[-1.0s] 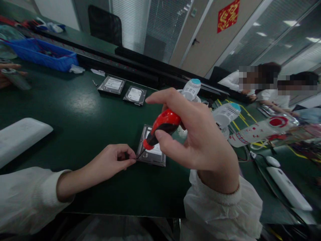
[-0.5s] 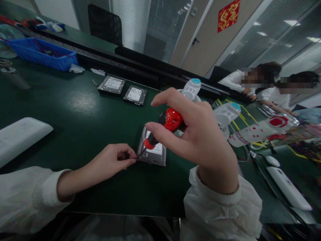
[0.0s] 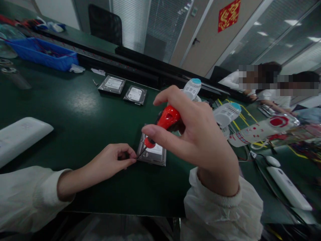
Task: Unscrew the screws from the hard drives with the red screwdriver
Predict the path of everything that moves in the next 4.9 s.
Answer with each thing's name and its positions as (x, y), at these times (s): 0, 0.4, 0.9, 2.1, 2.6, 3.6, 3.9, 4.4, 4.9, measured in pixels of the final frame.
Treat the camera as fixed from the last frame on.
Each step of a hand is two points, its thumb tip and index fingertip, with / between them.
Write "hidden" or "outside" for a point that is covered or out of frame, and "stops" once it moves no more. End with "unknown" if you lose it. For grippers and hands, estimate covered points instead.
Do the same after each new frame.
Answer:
red and black screwdriver: (158, 130) (158, 130) (158, 130) (159, 133) (159, 132) (161, 131) (162, 134) stops
right hand: (149, 126)/(154, 113) (153, 122)/(157, 114) (149, 126)/(155, 114) (155, 129)/(160, 113) (157, 123)/(162, 114) (152, 123)/(156, 112) (156, 126)/(154, 115) (158, 125)/(161, 114) (162, 128)/(162, 111)

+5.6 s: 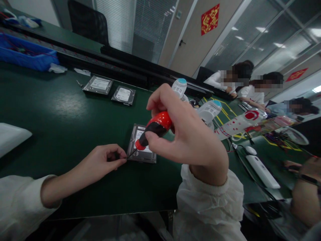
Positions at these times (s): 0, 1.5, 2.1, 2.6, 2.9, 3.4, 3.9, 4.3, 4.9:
right hand: (145, 128)/(148, 111) (139, 134)/(143, 121) (134, 126)/(147, 118) (147, 131)/(144, 120) (139, 129)/(139, 116) (138, 126)/(145, 120) (141, 129)/(143, 121) (140, 122)/(145, 114) (146, 126)/(143, 111)

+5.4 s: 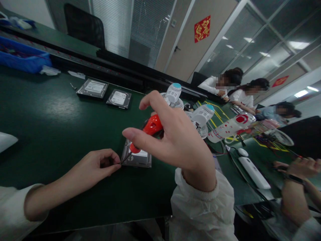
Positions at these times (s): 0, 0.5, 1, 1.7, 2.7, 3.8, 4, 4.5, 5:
right hand: (135, 127)/(139, 114) (136, 124)/(144, 116) (132, 131)/(137, 113) (132, 133)/(140, 125) (136, 131)/(141, 124) (132, 133)/(134, 123) (133, 126)/(140, 122) (132, 133)/(139, 124) (135, 127)/(144, 121)

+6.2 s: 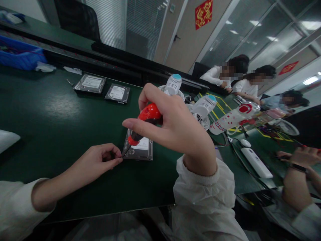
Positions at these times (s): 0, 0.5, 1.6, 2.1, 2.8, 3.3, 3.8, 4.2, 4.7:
red and black screwdriver: (140, 126) (140, 128) (132, 126) (132, 126) (135, 126) stops
right hand: (131, 120)/(143, 113) (133, 125)/(140, 119) (133, 121)/(118, 113) (124, 120)/(124, 107) (129, 113)/(123, 102) (119, 117)/(127, 107) (121, 117)/(130, 114) (127, 117)/(128, 116) (137, 118)/(118, 109)

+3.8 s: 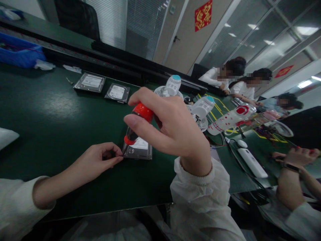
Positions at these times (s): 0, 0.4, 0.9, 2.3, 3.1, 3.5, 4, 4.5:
red and black screwdriver: (136, 125) (138, 125) (138, 126) (136, 124) (133, 123) (133, 128) (136, 126) (161, 128)
right hand: (124, 116)/(131, 113) (130, 116)/(130, 115) (140, 118)/(121, 108) (124, 117)/(122, 101) (124, 117)/(122, 104) (126, 131)/(122, 110) (117, 128)/(127, 110) (161, 116)/(171, 116)

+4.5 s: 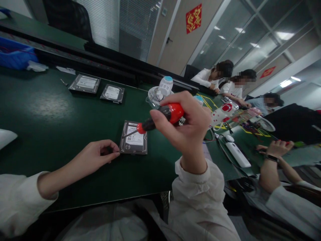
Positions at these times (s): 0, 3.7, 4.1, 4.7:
red and black screwdriver: (153, 123) (163, 155) stops
right hand: (150, 111)/(160, 111) (163, 123)/(162, 122) (158, 122)/(159, 118) (145, 121)/(146, 120)

